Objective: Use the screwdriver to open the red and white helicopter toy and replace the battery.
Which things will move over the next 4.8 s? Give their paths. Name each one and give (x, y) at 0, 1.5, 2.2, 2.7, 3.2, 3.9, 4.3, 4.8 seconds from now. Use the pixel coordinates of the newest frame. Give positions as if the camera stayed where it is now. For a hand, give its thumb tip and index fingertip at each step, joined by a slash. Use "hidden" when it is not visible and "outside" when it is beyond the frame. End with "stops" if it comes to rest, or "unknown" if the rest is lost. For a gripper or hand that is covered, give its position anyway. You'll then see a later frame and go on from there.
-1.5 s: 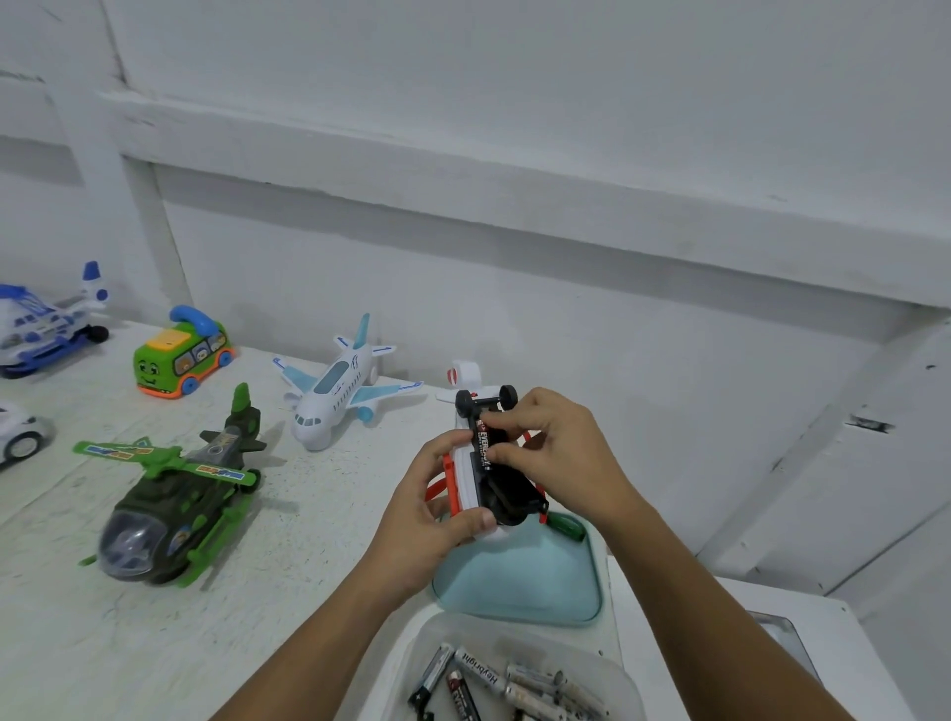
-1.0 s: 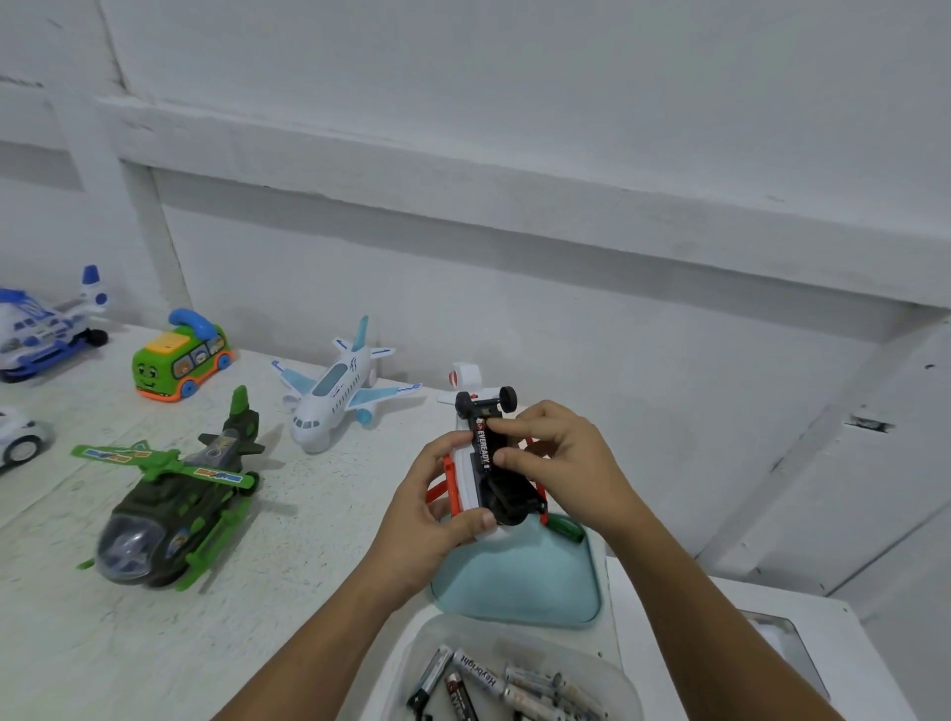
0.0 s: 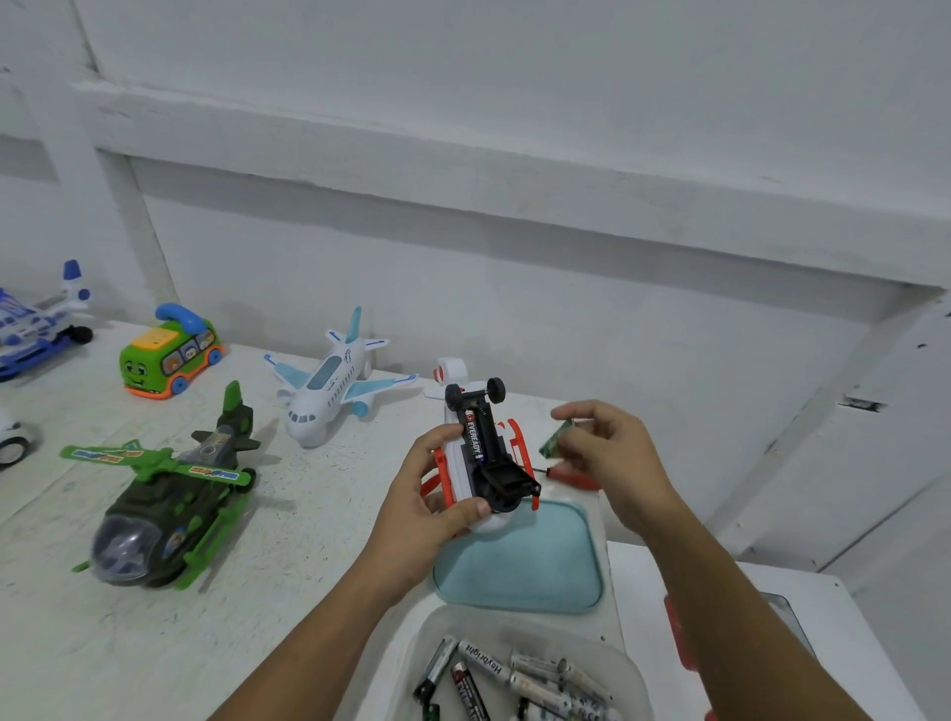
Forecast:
red and white toy helicopter: (481, 458) (471, 453) (451, 439) (456, 436) (462, 437) (458, 437) (449, 441) (446, 451)
green battery: (556, 439) (476, 427) hidden hidden hidden hidden hidden hidden
red-handled screwdriver: (565, 476) hidden hidden hidden (555, 470) (565, 335) (528, 341) (484, 334)
left hand: (486, 508)/(466, 433) (477, 499)/(456, 427) (459, 496)/(442, 416) (462, 485)/(444, 413) (467, 479)/(450, 412) (460, 482)/(445, 415) (451, 490)/(436, 417) (451, 494)/(431, 420)
right hand: (559, 440)/(554, 421) (516, 460)/(496, 434) (467, 415)/(464, 395) (476, 419)/(474, 398) (559, 468)/(573, 453) (591, 320)/(601, 295) (547, 324)/(556, 299) (499, 332)/(507, 297)

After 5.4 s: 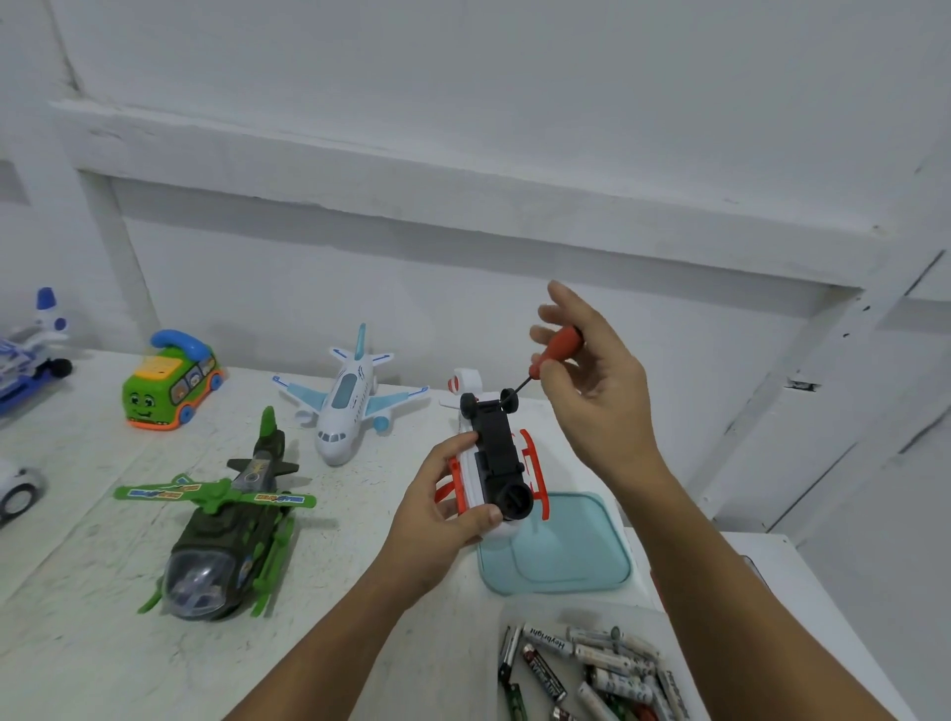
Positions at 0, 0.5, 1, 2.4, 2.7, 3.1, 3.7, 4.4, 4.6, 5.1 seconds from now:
red and white toy helicopter: (495, 462) (482, 466) (478, 481) (497, 498) (502, 493) (501, 493) (498, 442) (541, 393) (542, 388) (551, 393)
red-handled screwdriver: (550, 355) (543, 367) (544, 380) (609, 677) (606, 696) stops
left hand: (507, 505)/(479, 433) (489, 511)/(463, 438) (484, 530)/(460, 453) (495, 554)/(483, 476) (503, 548)/(480, 455) (500, 541)/(496, 468) (506, 481)/(483, 416) (530, 422)/(523, 378) (528, 417)/(521, 374) (551, 427)/(526, 386)
right hand: (546, 352)/(549, 285) (538, 363)/(542, 309) (542, 382)/(543, 322) (625, 695)/(622, 677) (617, 710)/(611, 682) (582, 596)/(586, 583) (537, 461)/(533, 450) (541, 442)/(590, 374) (552, 438)/(572, 382) (566, 414)/(577, 382)

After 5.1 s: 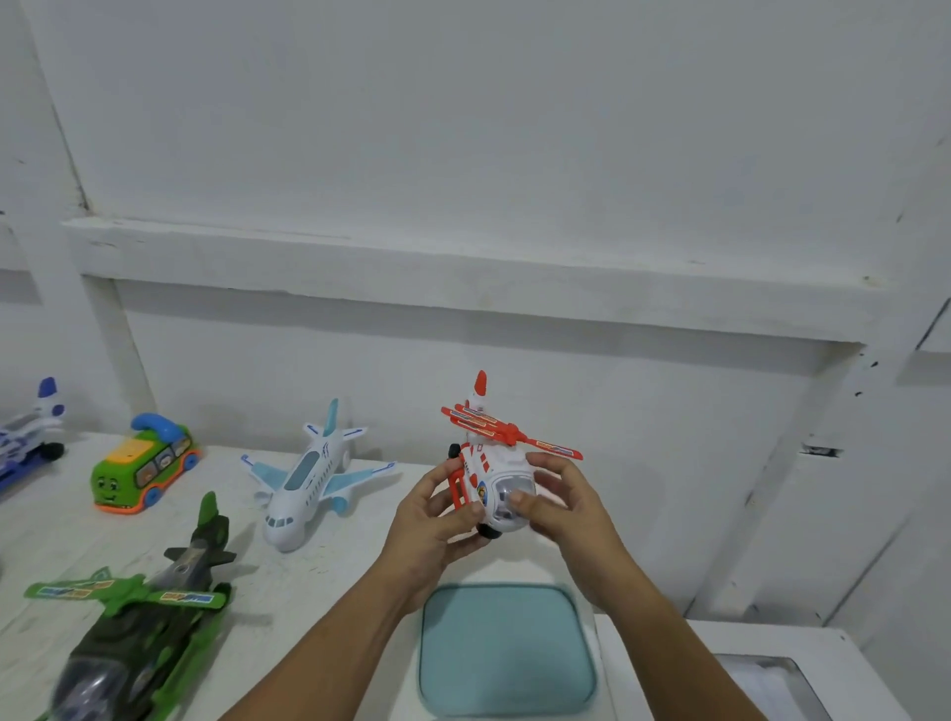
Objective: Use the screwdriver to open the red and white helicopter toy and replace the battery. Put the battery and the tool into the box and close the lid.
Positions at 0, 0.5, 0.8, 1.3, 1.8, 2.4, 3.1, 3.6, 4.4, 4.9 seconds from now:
red and white toy helicopter: (496, 473) (508, 495) stops
teal plastic lid: (505, 650) (505, 650) (505, 650) (505, 650) (509, 661) (515, 658) outside outside outside outside
left hand: (490, 513)/(471, 465) (497, 512)/(501, 489) (497, 514)/(497, 492) (494, 525)/(489, 511) (468, 658)/(435, 577) (444, 636)/(440, 582) outside outside outside outside
right hand: (503, 498)/(520, 461) (505, 521)/(521, 480) (506, 518)/(524, 482) (520, 532)/(533, 496) (544, 653)/(574, 630) (586, 660)/(586, 631) outside outside outside outside

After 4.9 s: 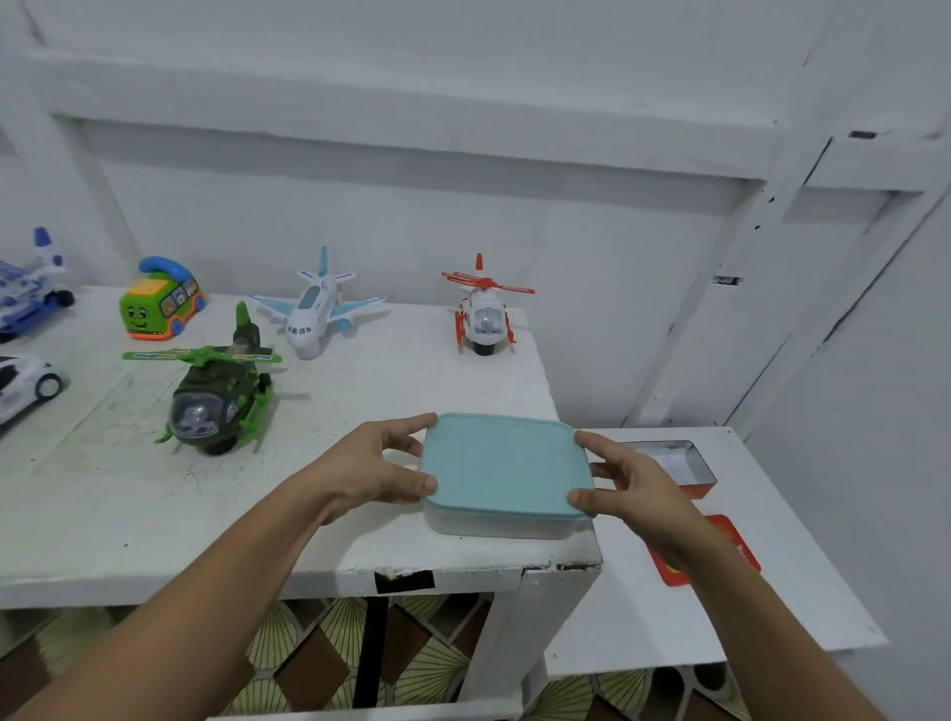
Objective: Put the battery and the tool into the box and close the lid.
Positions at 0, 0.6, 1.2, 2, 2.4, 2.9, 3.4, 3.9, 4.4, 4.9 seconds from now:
teal plastic lid: (505, 464) (505, 463) (504, 465) (515, 472) (711, 475) (903, 459) (763, 413) (706, 415) (691, 426) (690, 426)
clear plastic box of batteries: (502, 517) (502, 517) (502, 517) (496, 518) (604, 515) (736, 510) (684, 503) hidden hidden hidden
left hand: (434, 492)/(438, 418) (431, 497)/(438, 427) (427, 506)/(437, 432) (440, 486)/(433, 433) (615, 504)/(585, 425) (799, 491)/(753, 428) (706, 460)/(670, 420) (667, 465)/(646, 427) (650, 478)/(630, 443) (644, 471)/(626, 447)
right hand: (564, 493)/(571, 433) (560, 505)/(564, 427) (564, 504)/(563, 427) (568, 492)/(580, 431) (726, 502)/(730, 434) (887, 498)/(889, 437) (764, 456)/(754, 419) (713, 462)/(697, 429) (695, 464)/(688, 435) (693, 461)/(683, 438)

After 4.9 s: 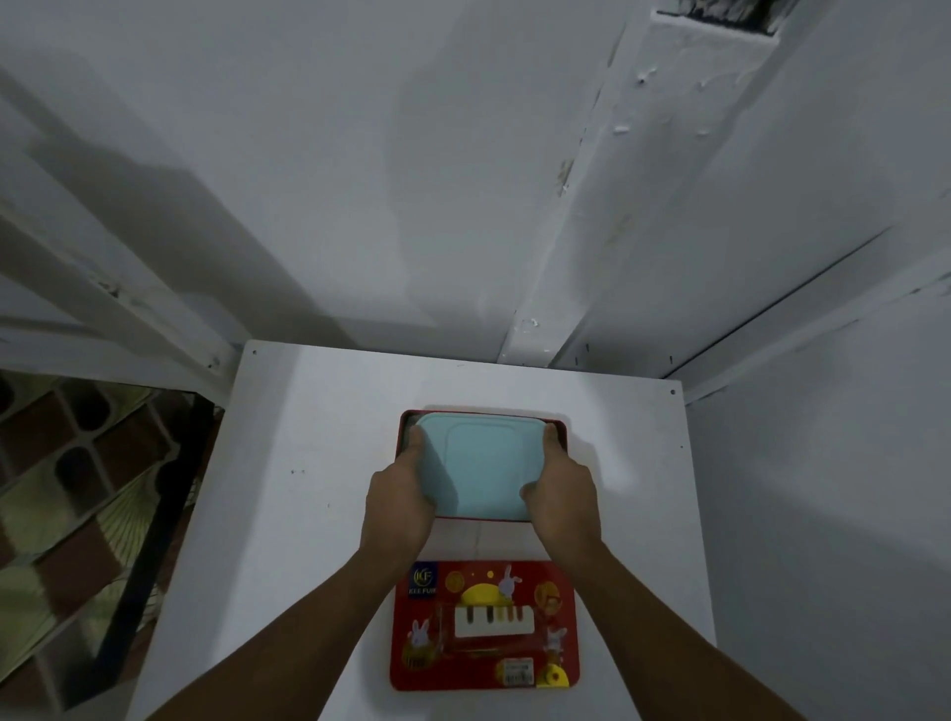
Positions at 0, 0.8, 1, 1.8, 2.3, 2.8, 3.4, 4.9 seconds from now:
teal plastic lid: (480, 465) (477, 485) (477, 485) (477, 485) hidden hidden hidden hidden
red tin lid with rabbit pictures: (484, 624) (484, 624) (484, 624) (479, 514) (485, 463) stops
left hand: (422, 489)/(415, 428) (408, 515)/(401, 483) (439, 612)/(412, 528) (425, 588)/(416, 454) (436, 520)/(437, 400) (436, 527)/(440, 412) (431, 525)/(434, 414) (407, 414)/(419, 408)
right hand: (537, 478)/(544, 421) (530, 523)/(548, 467) (520, 589)/(551, 515) (537, 586)/(537, 466) (530, 525)/(531, 417) (527, 524)/(522, 419) (529, 526)/(524, 428) (564, 417)/(543, 416)

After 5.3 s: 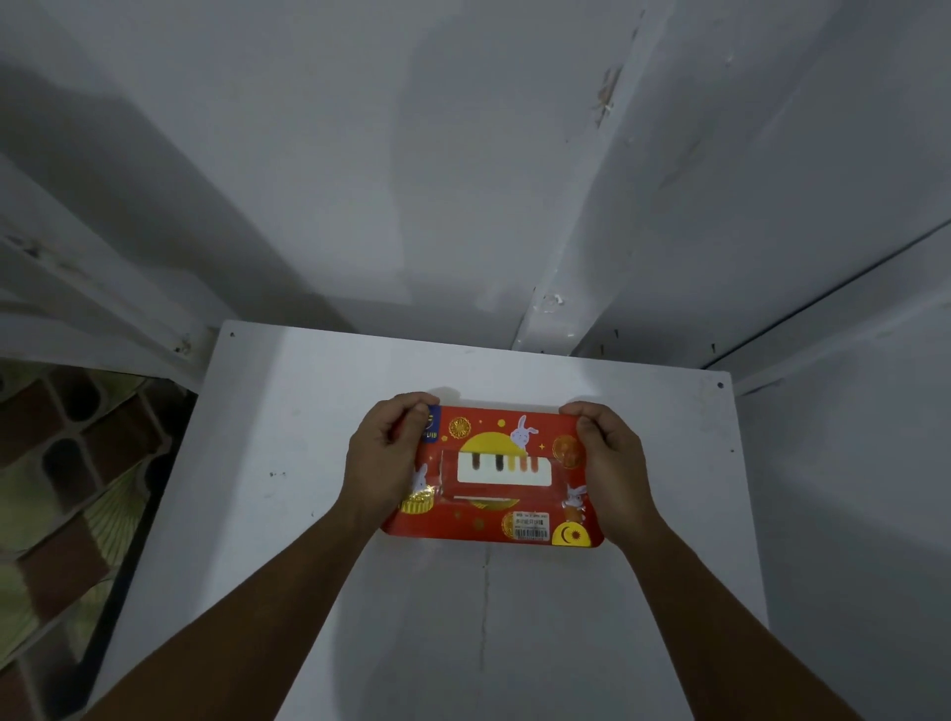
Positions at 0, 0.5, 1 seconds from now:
left hand: (416, 408)/(424, 401) (433, 437)/(421, 393) (421, 466)/(410, 417)
right hand: (590, 415)/(564, 415) (571, 454)/(572, 407) (569, 472)/(585, 423)

